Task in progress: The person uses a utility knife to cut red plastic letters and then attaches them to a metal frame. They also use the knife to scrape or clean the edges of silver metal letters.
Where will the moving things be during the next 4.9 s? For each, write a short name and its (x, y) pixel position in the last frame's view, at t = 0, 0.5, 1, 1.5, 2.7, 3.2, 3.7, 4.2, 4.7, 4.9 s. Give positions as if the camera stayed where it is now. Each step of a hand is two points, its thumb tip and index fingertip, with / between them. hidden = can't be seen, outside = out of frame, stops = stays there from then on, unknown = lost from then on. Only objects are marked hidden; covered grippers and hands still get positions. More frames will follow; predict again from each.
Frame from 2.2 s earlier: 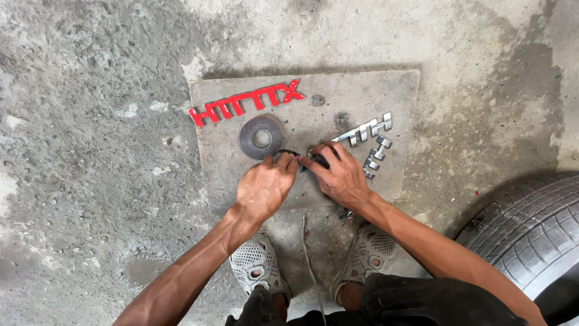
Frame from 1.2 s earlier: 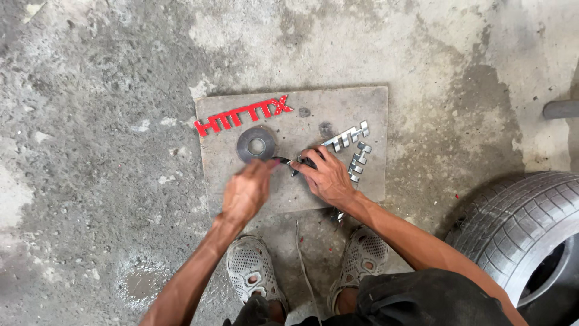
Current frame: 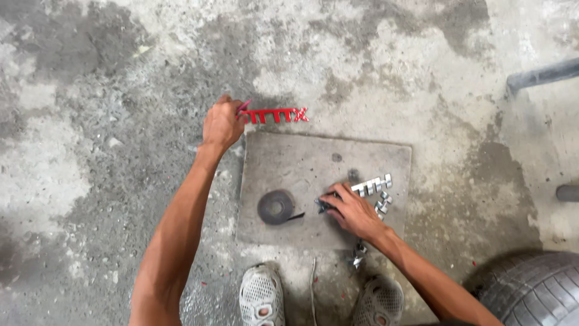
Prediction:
red-backed HILUX letter emblem: (270, 115) (282, 112) (385, 235) (424, 264) (415, 321) (410, 325) (412, 320) (412, 319) (400, 310) (400, 305)
chrome HILUX emblem with red backing: (356, 190) (357, 191) (284, 163) stops
pink utility knife: (243, 107) (257, 109) (276, 178) (352, 256) (404, 304) (390, 293) (393, 287) (394, 284) (389, 279) (390, 273)
left hand: (260, 104)/(257, 93) (270, 120)/(264, 117) (279, 181)/(276, 167) (342, 264)/(358, 231) (387, 306)/(403, 272) (376, 295)/(387, 267) (361, 281)/(385, 261) (352, 280)/(388, 257) (349, 279)/(387, 252) (349, 281)/(386, 251)
right hand: (308, 204)/(298, 185) (320, 207)/(316, 186) (384, 189)/(363, 180) (416, 234)/(407, 217) (451, 313)/(454, 281) (448, 320)/(452, 294) (450, 317)/(462, 291) (456, 315)/(467, 290) (445, 292)/(454, 274) (445, 284)/(453, 274)

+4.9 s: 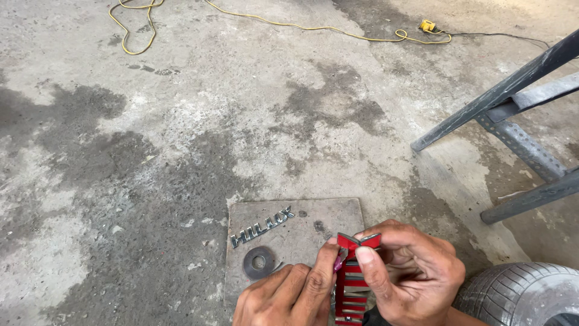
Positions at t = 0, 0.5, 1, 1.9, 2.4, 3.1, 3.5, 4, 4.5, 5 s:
red-backed HILUX letter emblem: (350, 283) (342, 276) (340, 248) (339, 263) (335, 264) (335, 250) (306, 228) (245, 221) (262, 220) (265, 218)
pink utility knife: (339, 262) (281, 252) (293, 263) (273, 256) (257, 250) (255, 223) (236, 220) (195, 232) (219, 232) (231, 251)
left hand: (316, 282)/(329, 241) (324, 246)/(315, 243) (326, 241)/(316, 242) (307, 243)/(294, 251) (291, 238)/(288, 243) (286, 219)/(286, 225) (256, 216)/(258, 216) (208, 208)/(215, 215) (232, 213)/(230, 217) (246, 238)/(239, 232)
right hand: (366, 248)/(370, 242) (340, 244)/(337, 226) (340, 236)/(341, 223) (382, 212)/(378, 223) (342, 224)/(327, 223) (314, 250)/(314, 250) (297, 229)/(296, 232) (283, 221)/(274, 210) (281, 227)/(278, 211) (285, 230)/(285, 218)

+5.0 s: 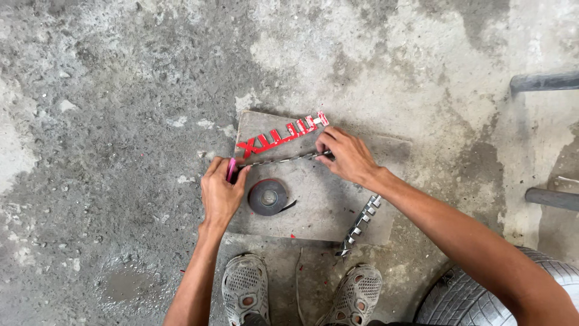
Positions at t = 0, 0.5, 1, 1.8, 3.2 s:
red-backed HILUX letter emblem: (282, 137) (282, 137) (281, 140) (270, 152) (279, 149)
pink utility knife: (232, 168) (217, 182) (219, 147) (227, 144) (230, 143)
left hand: (253, 157)/(245, 146) (237, 164)/(233, 154) (244, 132)/(235, 127) (260, 140)/(226, 122) (270, 133)/(227, 117)
right hand: (305, 157)/(310, 143) (320, 146)/(322, 136) (305, 118)/(306, 109) (276, 138)/(279, 135) (263, 121)/(271, 114)

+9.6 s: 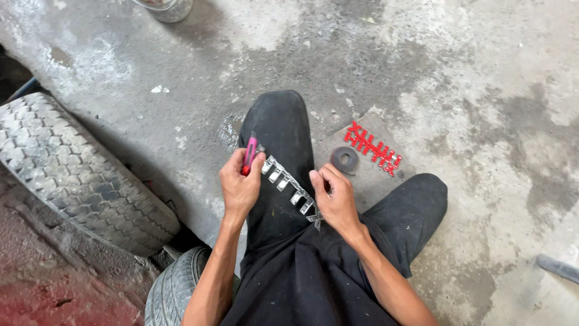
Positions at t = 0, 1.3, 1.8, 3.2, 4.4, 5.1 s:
chrome HILUX letter emblem: (289, 184) (310, 193) (318, 172) (325, 169) (322, 168) (321, 176)
pink utility knife: (250, 154) (261, 179) (253, 172) (254, 162) (255, 166) (254, 174)
left hand: (262, 153)/(257, 160) (255, 183)/(257, 171) (257, 170)/(258, 160) (270, 156)/(268, 153) (268, 160)/(268, 157) (266, 165)/(265, 162)
right hand: (309, 174)/(316, 182) (309, 191)/(291, 166) (293, 165)/(302, 162) (283, 160)/(299, 164) stops

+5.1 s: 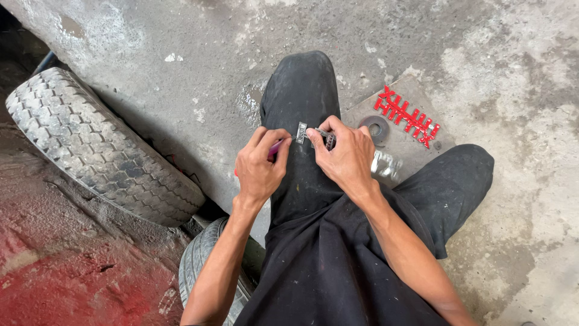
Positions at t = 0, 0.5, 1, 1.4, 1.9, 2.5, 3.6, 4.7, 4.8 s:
chrome HILUX letter emblem: (346, 150) (342, 159) stops

